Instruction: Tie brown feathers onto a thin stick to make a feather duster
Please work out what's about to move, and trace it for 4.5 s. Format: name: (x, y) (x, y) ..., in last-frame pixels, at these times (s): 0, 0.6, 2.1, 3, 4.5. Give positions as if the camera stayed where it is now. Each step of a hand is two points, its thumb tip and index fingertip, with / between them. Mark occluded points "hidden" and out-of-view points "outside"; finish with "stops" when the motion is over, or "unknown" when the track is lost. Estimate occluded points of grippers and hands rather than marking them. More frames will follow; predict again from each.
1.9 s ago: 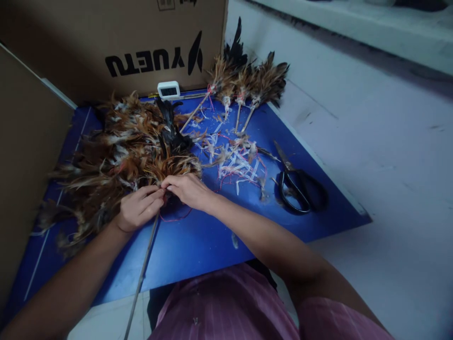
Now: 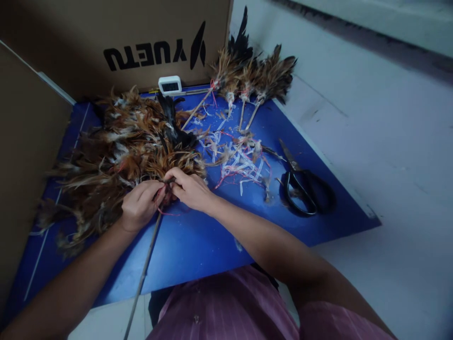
feather duster with a long thin stick: (167, 191) (167, 191) (171, 186) (165, 186) (159, 211)
thin red string: (166, 198) (167, 196) (169, 185) (164, 186) (161, 210)
left hand: (164, 189)/(166, 185) (165, 189)/(165, 186) (163, 184)/(167, 182) (149, 194)/(161, 192) (153, 205)/(157, 208)
right hand: (172, 186)/(164, 182) (173, 185)/(167, 182) (178, 179)/(174, 181) (177, 184)/(176, 183) (173, 201)/(165, 201)

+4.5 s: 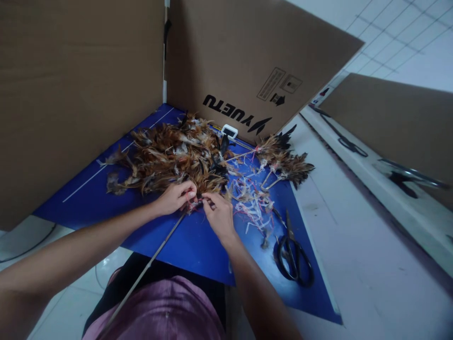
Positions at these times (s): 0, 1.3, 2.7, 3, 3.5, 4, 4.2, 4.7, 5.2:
thin red string: (195, 200) (195, 203) (196, 202) (197, 203) (196, 203) (200, 206) (203, 208) (204, 203) (203, 202)
left hand: (196, 193)/(194, 197) (197, 194)/(195, 197) (197, 194)/(195, 199) (197, 194)/(196, 200) (194, 193)/(192, 201) (198, 199)/(196, 202) (199, 203)/(198, 206) (198, 203)/(196, 210) (196, 201)/(196, 204)
right hand: (206, 200)/(200, 196) (205, 202)/(203, 204) (206, 200)/(206, 201) (207, 203)/(201, 203) (208, 203)/(203, 207) (205, 204)/(203, 209) (204, 204)/(203, 208) (206, 207)/(203, 206) (213, 198)/(212, 197)

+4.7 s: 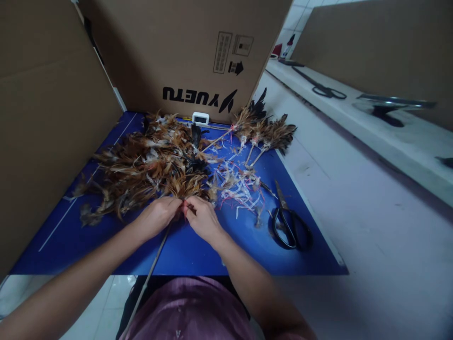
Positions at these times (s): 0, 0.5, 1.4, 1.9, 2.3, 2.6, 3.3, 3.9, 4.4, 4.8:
thin red string: (184, 206) (181, 206) (176, 206) (173, 205) (173, 210) (174, 212) (175, 209) stops
left hand: (178, 208)/(178, 215) (176, 206)/(178, 209) (174, 205)/(175, 210) (174, 204)/(172, 207) (174, 206)/(172, 205) (174, 212)/(177, 211) (172, 207)/(177, 206) (174, 207)/(175, 211) (174, 211)/(174, 213) (173, 211)/(173, 209)
right hand: (186, 209)/(183, 209) (187, 200)/(188, 197) (179, 208)/(176, 204) (178, 208)/(174, 210) stops

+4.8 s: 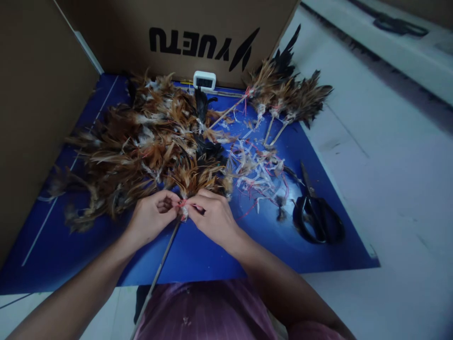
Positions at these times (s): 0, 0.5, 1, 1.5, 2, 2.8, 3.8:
feather duster with a long thin stick: (183, 208) (185, 206) (185, 205) (184, 205) (158, 209) (147, 216) (220, 188)
thin red string: (182, 203) (186, 202) (186, 203) (185, 201) (178, 210) (165, 213) (229, 185)
left hand: (179, 209)/(179, 205) (178, 207)/(180, 205) (178, 207)/(178, 205) (181, 205)/(178, 197) (166, 211)/(166, 209) (147, 202)/(153, 217) (214, 235)/(212, 234)
right hand: (189, 204)/(185, 210) (199, 202)/(195, 212) (203, 204)/(202, 213) (194, 209)/(190, 209) (205, 224)/(194, 220) (251, 213)/(244, 204) (252, 178)/(237, 169)

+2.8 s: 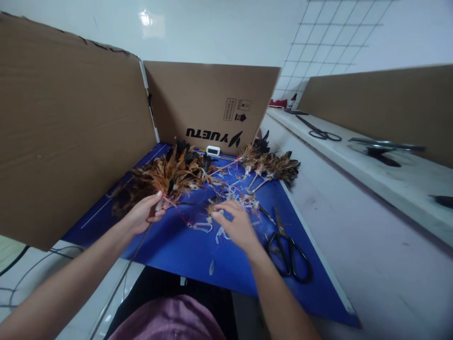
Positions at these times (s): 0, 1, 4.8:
feather duster with a long thin stick: (163, 200) (201, 196) (201, 188)
thin red string: (171, 202) (205, 195) (203, 186)
left hand: (165, 192)/(165, 203) (191, 218)/(192, 224) (201, 199)/(199, 203)
right hand: (214, 213)/(213, 210) (216, 192)/(213, 191) unknown

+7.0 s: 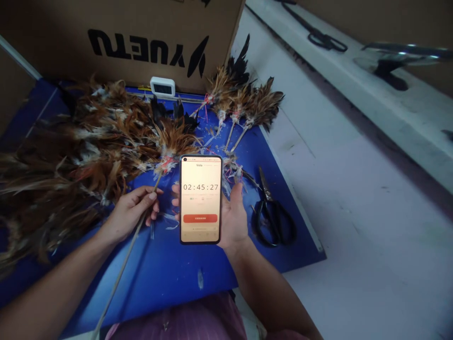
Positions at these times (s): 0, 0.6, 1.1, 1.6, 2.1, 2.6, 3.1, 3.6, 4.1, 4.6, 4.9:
right hand: (237, 178)/(187, 176) (242, 178)/(188, 175) (246, 178)/(191, 175) (247, 179)/(192, 176) (243, 180)/(192, 176) (230, 202)/(193, 178) (223, 212)/(198, 177) (221, 213)/(199, 174) (215, 221)/(197, 178) (211, 217)/(200, 178) (213, 216)/(199, 174)

